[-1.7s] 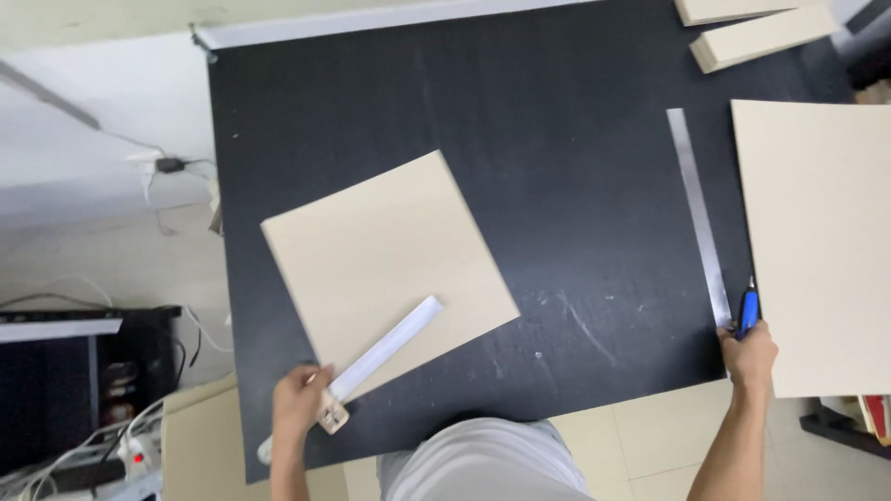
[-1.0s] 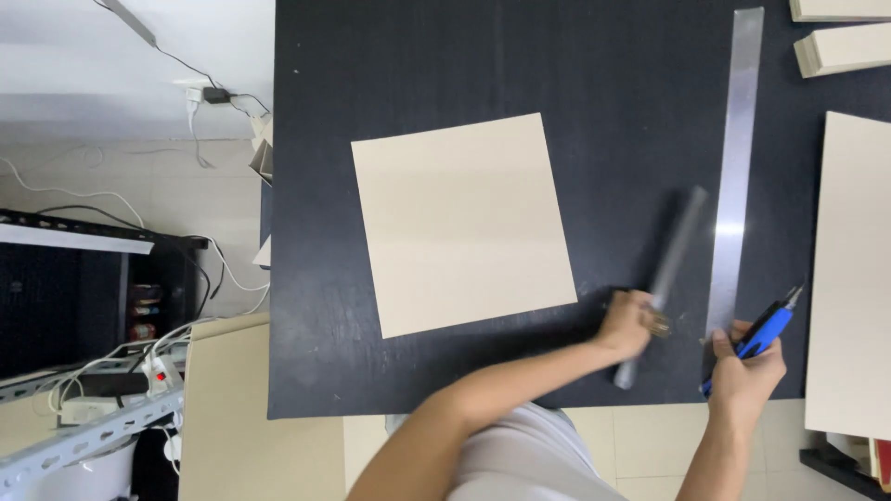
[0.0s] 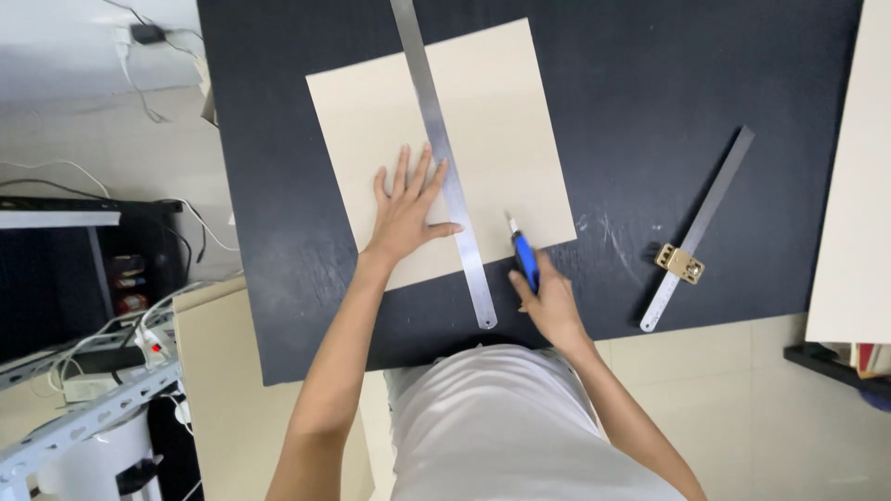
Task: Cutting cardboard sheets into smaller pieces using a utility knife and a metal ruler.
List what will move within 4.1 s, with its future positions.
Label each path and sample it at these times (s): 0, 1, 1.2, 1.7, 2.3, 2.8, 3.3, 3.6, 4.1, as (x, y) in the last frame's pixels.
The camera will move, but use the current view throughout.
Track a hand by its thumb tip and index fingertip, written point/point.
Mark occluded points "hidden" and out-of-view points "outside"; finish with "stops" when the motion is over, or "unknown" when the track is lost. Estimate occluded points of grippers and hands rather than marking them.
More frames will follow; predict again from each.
long steel ruler: (441, 153) (443, 160) (449, 156) (465, 151) (464, 135) (464, 128) (466, 134) stops
blue utility knife: (525, 259) (502, 241) (506, 243) (510, 241) stops
left hand: (464, 231)/(447, 163) (460, 230)/(441, 156) (469, 227)/(448, 151) (483, 212)/(461, 135) (482, 212)/(466, 127) (482, 212)/(466, 125) (482, 212)/(467, 125) (482, 211)/(466, 126) (482, 213)/(482, 134)
right hand: (507, 277)/(522, 257) (511, 271)/(509, 232) (510, 276)/(507, 231) (514, 277)/(505, 227) (523, 284)/(508, 230) stops

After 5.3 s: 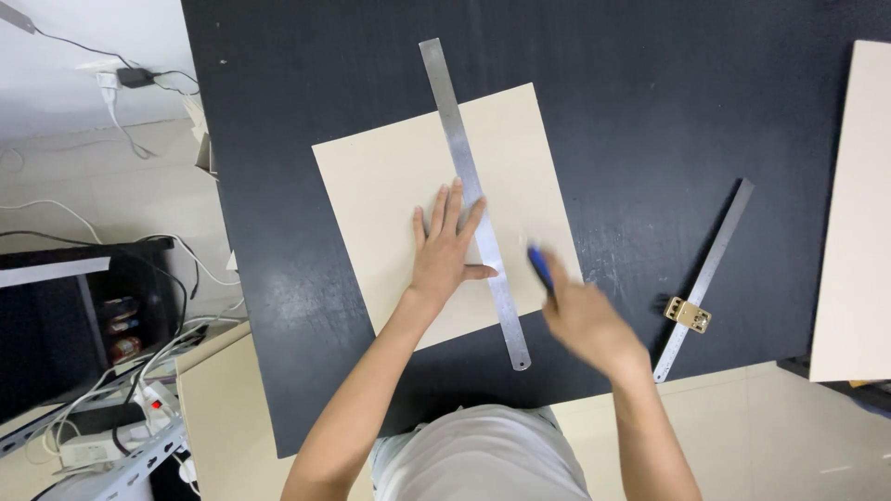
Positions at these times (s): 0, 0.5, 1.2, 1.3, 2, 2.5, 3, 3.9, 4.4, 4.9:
square beige cardboard sheet: (451, 217) (451, 217) (451, 217) (451, 217) (451, 217) (451, 217) (451, 217) (409, 237) (421, 256) (412, 304)
long steel ruler: (475, 206) (475, 206) (475, 206) (475, 206) (475, 206) (475, 206) (475, 206) (475, 206) (475, 206) (520, 214)
blue utility knife: (540, 270) (466, 132) (534, 277) (488, 163) (517, 294) (475, 128) (495, 208) (738, 266) (588, 287) (647, 308)
long beige cardboard strip: hidden hidden hidden hidden hidden hidden hidden (643, 201) (751, 236) (751, 236)
left hand: (495, 276)/(484, 202) (489, 276)/(470, 195) (489, 277)/(469, 196) (490, 278)/(470, 197) (490, 278)/(468, 195) (490, 280)/(465, 193) (489, 276)/(469, 196) (453, 219)/(435, 173) (360, 215)/(325, 175) (351, 354)/(302, 358)
right hand: (549, 303)/(541, 256) (474, 159)/(470, 115) (531, 306)/(529, 261) (483, 193)/(487, 146) (520, 326)/(508, 286) (479, 148)/(480, 107) (494, 235)/(485, 195) (690, 270)/(713, 269) (550, 311)/(586, 299) (600, 320)/(621, 321)

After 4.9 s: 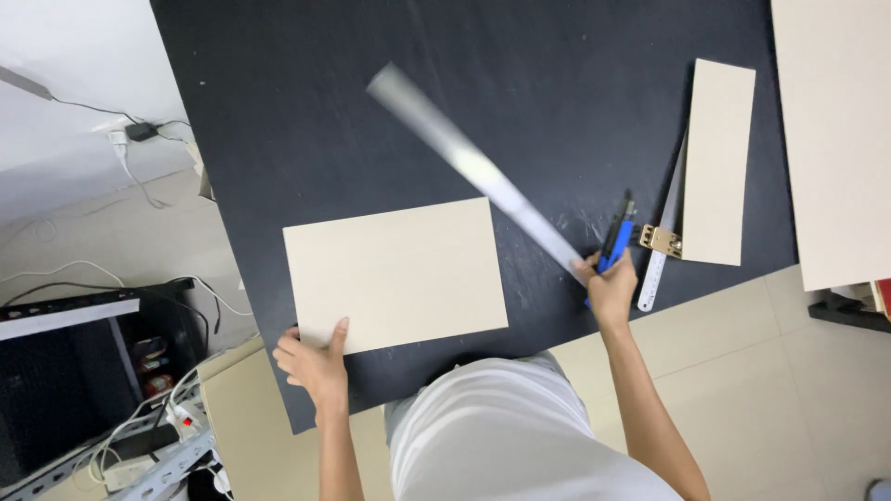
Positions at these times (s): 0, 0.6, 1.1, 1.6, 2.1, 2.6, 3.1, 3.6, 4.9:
square beige cardboard sheet: (397, 274) (386, 285) (377, 298) (355, 294) (325, 288) stops
long steel ruler: (484, 177) (607, 167) stops
short steel ruler with brass stop: (670, 216) (653, 199) (399, 223) (260, 306) (249, 271) (249, 270) (249, 271) (245, 271) (271, 340)
blue utility knife: (617, 239) (690, 254) (446, 313) (458, 237) (417, 233) (376, 252) (334, 265) (340, 276) (374, 334)
left hand: (345, 324)/(300, 334) (340, 341)/(285, 349) (404, 289)/(390, 273) (234, 328)/(214, 305) (221, 276)/(209, 237) (235, 268)/(227, 263) (233, 269)/(227, 265) (229, 271)/(225, 268) (258, 345)/(244, 321)
right hand: (577, 261)/(596, 257) (648, 270)/(669, 265) (406, 332)/(425, 319) (432, 249)/(445, 245) (398, 252)/(410, 247) (374, 278)/(385, 241) (341, 291)/(339, 249) (345, 301)/(346, 259) (379, 359)/(377, 321)

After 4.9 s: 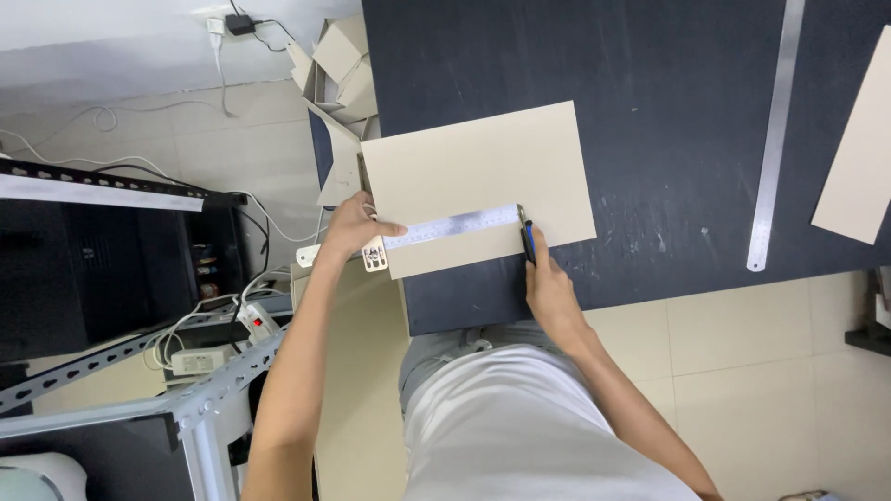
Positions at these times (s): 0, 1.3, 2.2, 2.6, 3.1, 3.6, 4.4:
square beige cardboard sheet: (480, 189) (482, 196) (534, 150) stops
long steel ruler: (777, 125) (777, 125) (777, 125) (777, 125) (779, 86) (764, 108) (646, 90)
short steel ruler with brass stop: (412, 234) (411, 234) (402, 234) (399, 234) (402, 247) (481, 168) (758, 163)
blue utility knife: (529, 241) (593, 215) (517, 232) (523, 243) (785, 222) (782, 220) (728, 231)
left hand: (403, 235)/(382, 211) (404, 235)/(391, 221) (394, 235)/(379, 222) (394, 232)/(381, 219) (395, 243)/(386, 221) (447, 183)/(435, 186) (545, 236)/(543, 178)
right hand: (533, 266)/(533, 229) (583, 242)/(597, 231) (519, 261)/(525, 222) (526, 269)/(529, 230) (737, 224)/(780, 233) (732, 227)/(763, 220) (682, 236)/(705, 221)

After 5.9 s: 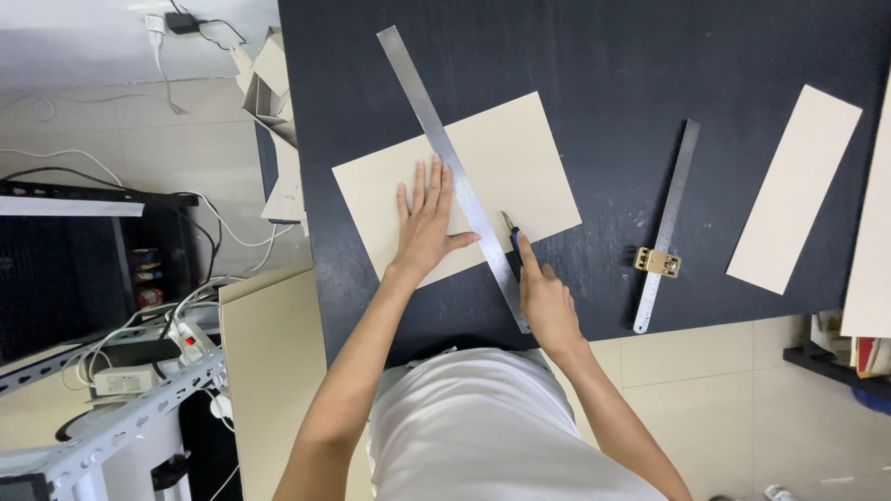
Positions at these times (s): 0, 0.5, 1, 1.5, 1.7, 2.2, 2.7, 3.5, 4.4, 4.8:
long steel ruler: (455, 178) (457, 175) (455, 175) (470, 158) (472, 159) (472, 161) (471, 163) (475, 176) stops
blue utility knife: (517, 242) (519, 244) (516, 240) (525, 246) (526, 245) (526, 245) (525, 246) (493, 138) (506, 192) (497, 145)
left hand: (480, 240)/(448, 168) (479, 240)/(447, 167) (480, 240)/(448, 168) (495, 233)/(467, 156) stops
right hand: (527, 276)/(521, 240) (526, 274)/(523, 237) (524, 276)/(519, 236) (530, 278)/(519, 234) (530, 281)/(519, 235) (533, 281)/(520, 236) (532, 281)/(520, 236) (500, 168)/(496, 126) (515, 218)/(500, 183) (506, 176)/(501, 136)

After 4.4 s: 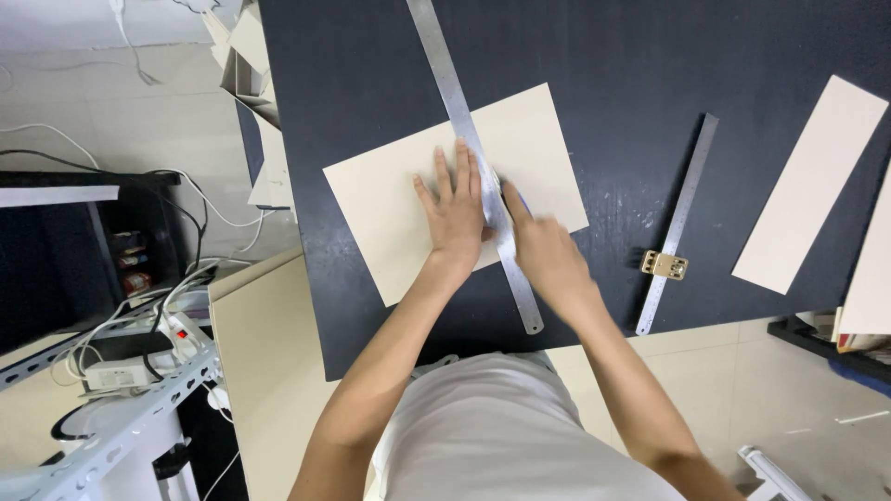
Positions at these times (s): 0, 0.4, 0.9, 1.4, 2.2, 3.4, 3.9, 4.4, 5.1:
square beige cardboard sheet: (458, 195) (458, 195) (458, 195) (458, 195) (458, 195) (350, 215) outside outside outside
blue utility knife: (514, 200) (505, 151) (515, 202) (500, 121) (571, 308) (605, 198) (611, 215) (693, 236) (818, 243)
small beige cardboard rectangle: hidden hidden hidden hidden (551, 214) (566, 240) (574, 242) (641, 228) (782, 230)
left hand: (488, 238)/(470, 155) (489, 238)/(471, 156) (485, 237)/(470, 156) (489, 239)/(471, 156) (489, 234)/(472, 154) (299, 258)/(278, 243) (500, 11)/outside (492, 175)/(489, 148) (486, 234)/(471, 202)
right hand: (522, 229)/(507, 190) (514, 185)/(510, 141) (516, 232)/(499, 188) (507, 151)/(502, 107) (574, 332)/(564, 296) (576, 228)/(603, 227) (584, 246)/(607, 237) (658, 235)/(678, 230) (777, 238)/(805, 253)

